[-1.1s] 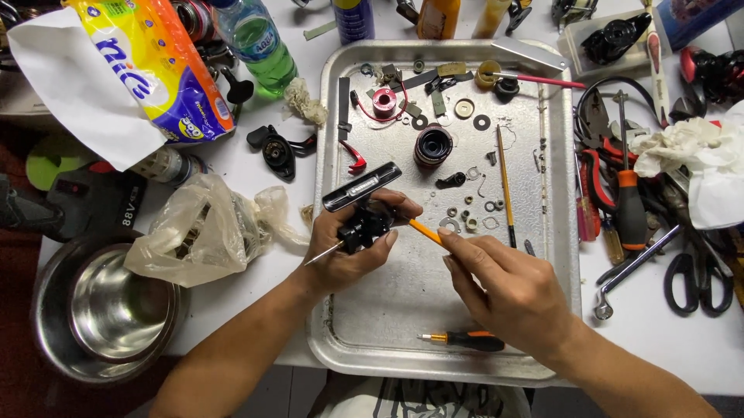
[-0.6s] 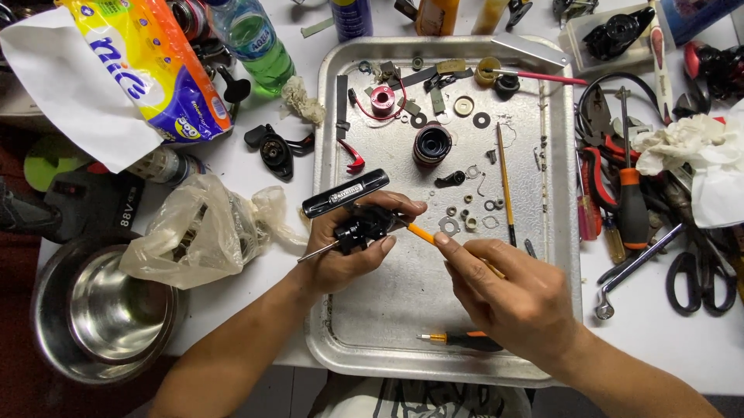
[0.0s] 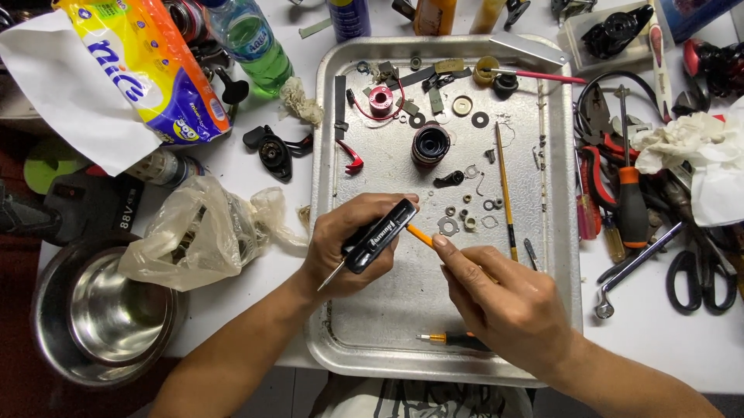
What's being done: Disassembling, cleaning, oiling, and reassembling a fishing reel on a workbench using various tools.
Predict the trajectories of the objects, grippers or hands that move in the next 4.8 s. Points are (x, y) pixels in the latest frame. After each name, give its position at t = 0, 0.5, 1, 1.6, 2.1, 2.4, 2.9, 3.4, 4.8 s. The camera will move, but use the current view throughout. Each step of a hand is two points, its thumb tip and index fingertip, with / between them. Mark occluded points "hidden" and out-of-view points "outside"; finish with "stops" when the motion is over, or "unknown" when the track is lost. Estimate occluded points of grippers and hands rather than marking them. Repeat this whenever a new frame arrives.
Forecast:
black fishing reel body: (372, 238) (373, 235) (374, 235) (375, 234) (382, 240) (385, 239) (377, 227) (371, 204) (301, 159)
slim orange-yellow screwdriver: (435, 244) (435, 243) (435, 244) (436, 243) (438, 246) (446, 250) (446, 249) (472, 217) (469, 209)
left hand: (397, 238)/(399, 207) (397, 239)/(399, 211) (395, 238)/(397, 207) (397, 240)/(398, 207) (398, 247)/(404, 210) (397, 247)/(407, 210) (402, 240)/(402, 198) (376, 214)/(395, 177) (287, 160)/(310, 128)
right hand: (451, 268)/(438, 239) (451, 272)/(436, 239) (450, 271)/(437, 239) (451, 268)/(437, 238) (448, 276)/(435, 243) (461, 259)/(434, 245) (458, 260)/(435, 243) (483, 239)/(468, 218) (471, 225)/(462, 210)

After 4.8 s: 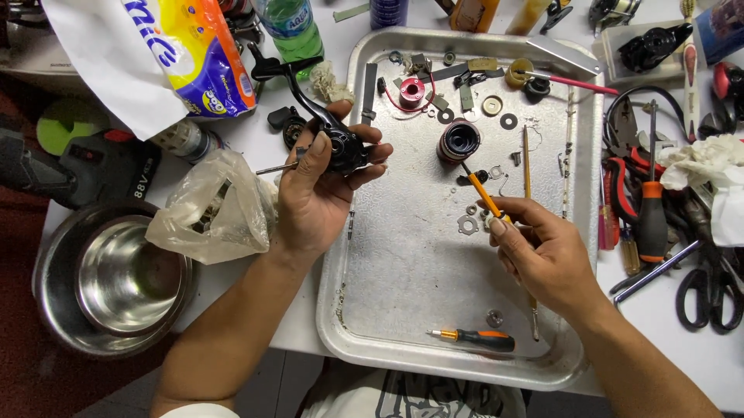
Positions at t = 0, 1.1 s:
black fishing reel body: (336, 142) (383, 173)
left hand: (325, 141)/(346, 111) (368, 172)/(406, 146)

